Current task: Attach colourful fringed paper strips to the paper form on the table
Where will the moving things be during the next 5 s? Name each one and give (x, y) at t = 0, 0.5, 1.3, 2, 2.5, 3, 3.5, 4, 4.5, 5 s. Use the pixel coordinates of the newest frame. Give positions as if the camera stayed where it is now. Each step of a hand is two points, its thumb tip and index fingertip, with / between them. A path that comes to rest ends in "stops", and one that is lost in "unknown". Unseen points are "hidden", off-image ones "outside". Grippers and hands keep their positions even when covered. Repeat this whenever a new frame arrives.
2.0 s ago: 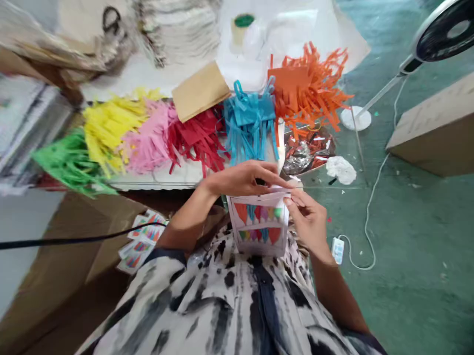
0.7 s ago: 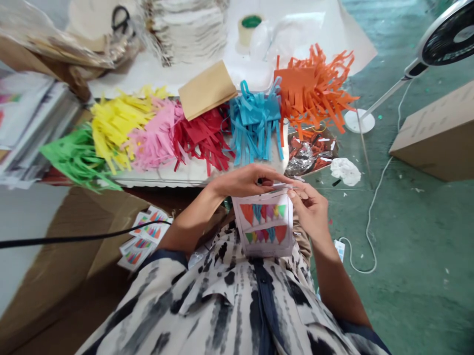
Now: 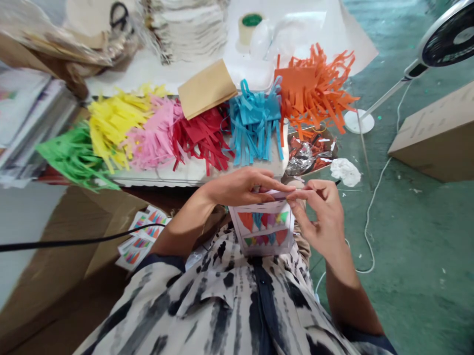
stack of white cards printed with colourful tassels: (263, 225) (267, 222) (269, 225) (285, 235) (289, 236) (289, 213) (292, 241) (279, 249) (278, 241) (273, 239)
left hand: (275, 198)/(298, 192) (270, 220)/(295, 197) (265, 209)/(281, 196) (289, 221)/(310, 212) (293, 218)/(314, 215) (282, 193)/(299, 179) (285, 246)/(295, 210) (277, 238)/(281, 236) (270, 224)/(275, 220) (268, 222)/(275, 216)
right hand: (294, 203)/(290, 197) (297, 201)/(294, 199) (305, 201)/(303, 200) (323, 217)/(325, 220) (327, 221)/(325, 220) (317, 194)/(310, 173) (304, 230)/(295, 207) (292, 239)/(281, 224) (288, 230)/(277, 216) (284, 228)/(272, 213)

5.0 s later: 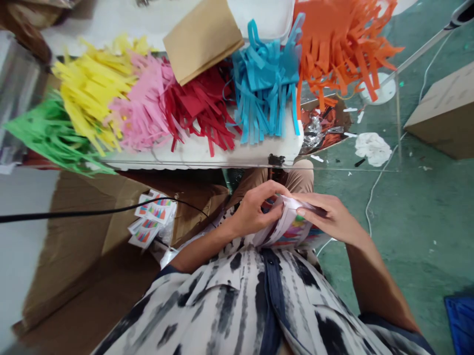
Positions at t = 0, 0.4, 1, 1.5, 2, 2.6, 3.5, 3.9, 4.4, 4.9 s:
stack of white cards printed with colourful tassels: (288, 224) (289, 217) (292, 198) (276, 208) (278, 210) (274, 208) (282, 208) (284, 208) (287, 209) (291, 212)
left hand: (282, 207)/(290, 201) (280, 204)/(293, 178) (283, 197)/(316, 181) (279, 201)/(288, 183) (266, 190)/(267, 183) (263, 181)/(263, 176) (271, 197)/(271, 164) (273, 197)/(275, 166) (275, 186)/(275, 173) (282, 192)/(282, 176)
right hand: (299, 213)/(286, 197) (298, 205)/(289, 193) (302, 199)/(304, 178) (302, 205)/(310, 183) (315, 205)/(320, 190) (312, 211)/(318, 195) (332, 206)/(329, 203) (337, 203)/(331, 201) (343, 212)/(343, 210) (329, 215)/(325, 207)

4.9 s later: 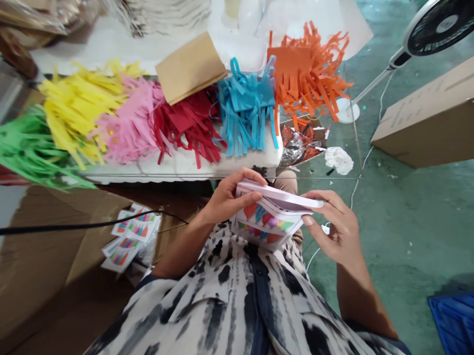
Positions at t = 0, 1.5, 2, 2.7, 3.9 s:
left hand: (261, 199)/(262, 185) (265, 195)/(261, 184) (266, 180)/(278, 180) (287, 199)/(304, 199) (290, 195)/(302, 196)
right hand: (305, 218)/(300, 210) (306, 207)/(315, 195) (307, 203)/(302, 187) (302, 208)/(308, 180) (291, 206)/(290, 181)

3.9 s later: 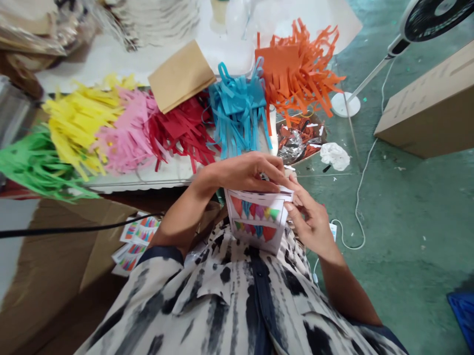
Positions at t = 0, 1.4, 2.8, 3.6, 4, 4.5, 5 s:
stack of white cards printed with colourful tassels: (257, 218) (255, 219) (272, 211) (268, 221) (269, 220) (268, 219) (265, 202)
left hand: (281, 195)/(294, 196) (271, 190)/(293, 193) (257, 199)/(265, 180) (269, 207)/(278, 195) (272, 205)/(284, 197) (259, 196)/(263, 185) (263, 196)/(253, 134)
right hand: (286, 206)/(284, 181) (284, 203)/(278, 182) (302, 195)/(303, 183) (298, 210)/(296, 203) (295, 206)/(290, 197) (306, 199)/(299, 193) (295, 183)/(295, 167)

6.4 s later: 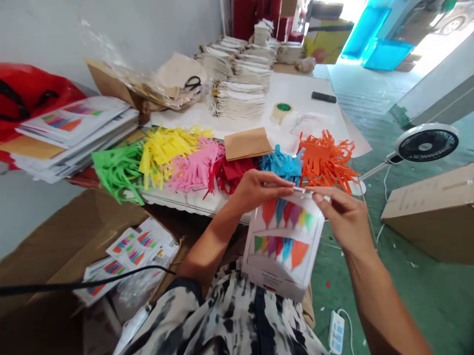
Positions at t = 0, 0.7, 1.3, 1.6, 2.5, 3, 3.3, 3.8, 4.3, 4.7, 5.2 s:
stack of white cards printed with colourful tassels: (284, 240) (294, 207) (289, 236) stops
stack of tan paper sheets: (247, 143) (247, 144) (290, 163) (296, 181) (292, 204) (285, 203) (283, 203) (282, 203) (280, 203) (282, 203) (280, 209)
left hand: (295, 193)/(294, 185) (240, 140)/(237, 133) (280, 140)/(287, 136) (298, 156)/(302, 155) (308, 183)/(314, 185) (301, 180)/(301, 182) (298, 181)/(299, 184) (296, 182)/(298, 185) (295, 183)/(297, 186) (295, 185)/(298, 190) (299, 189)/(296, 194)
right hand: (313, 197)/(308, 190) (305, 168)/(309, 167) (316, 149)/(328, 128) (326, 171)/(342, 142) (327, 191)/(326, 189) (328, 191)/(325, 191) (316, 189)/(314, 187) (319, 191)/(313, 191) (309, 191)/(310, 181) (312, 194)/(310, 193) (314, 202)/(310, 201)

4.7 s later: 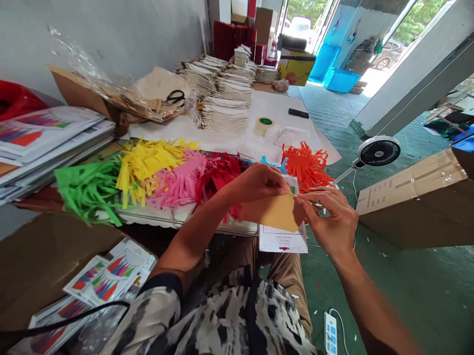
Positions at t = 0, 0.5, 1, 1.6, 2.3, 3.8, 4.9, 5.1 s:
stack of tan paper sheets: (275, 210) (273, 216) (274, 219) (280, 213) (286, 222) (305, 247) (311, 243) (310, 243)
left hand: (285, 193)/(288, 197) (290, 196)/(287, 200) (288, 198)/(288, 198) (279, 198)/(281, 197) (297, 206)/(296, 204) (312, 225)/(320, 226) (309, 217)/(317, 219) (308, 216)/(314, 217)
right hand: (300, 200)/(299, 199) (303, 207)/(299, 207) (300, 203)/(297, 198) (310, 205)/(311, 203) (316, 215)/(316, 212) (320, 224)/(321, 221) (322, 217)/(317, 222) (322, 216)/(317, 223)

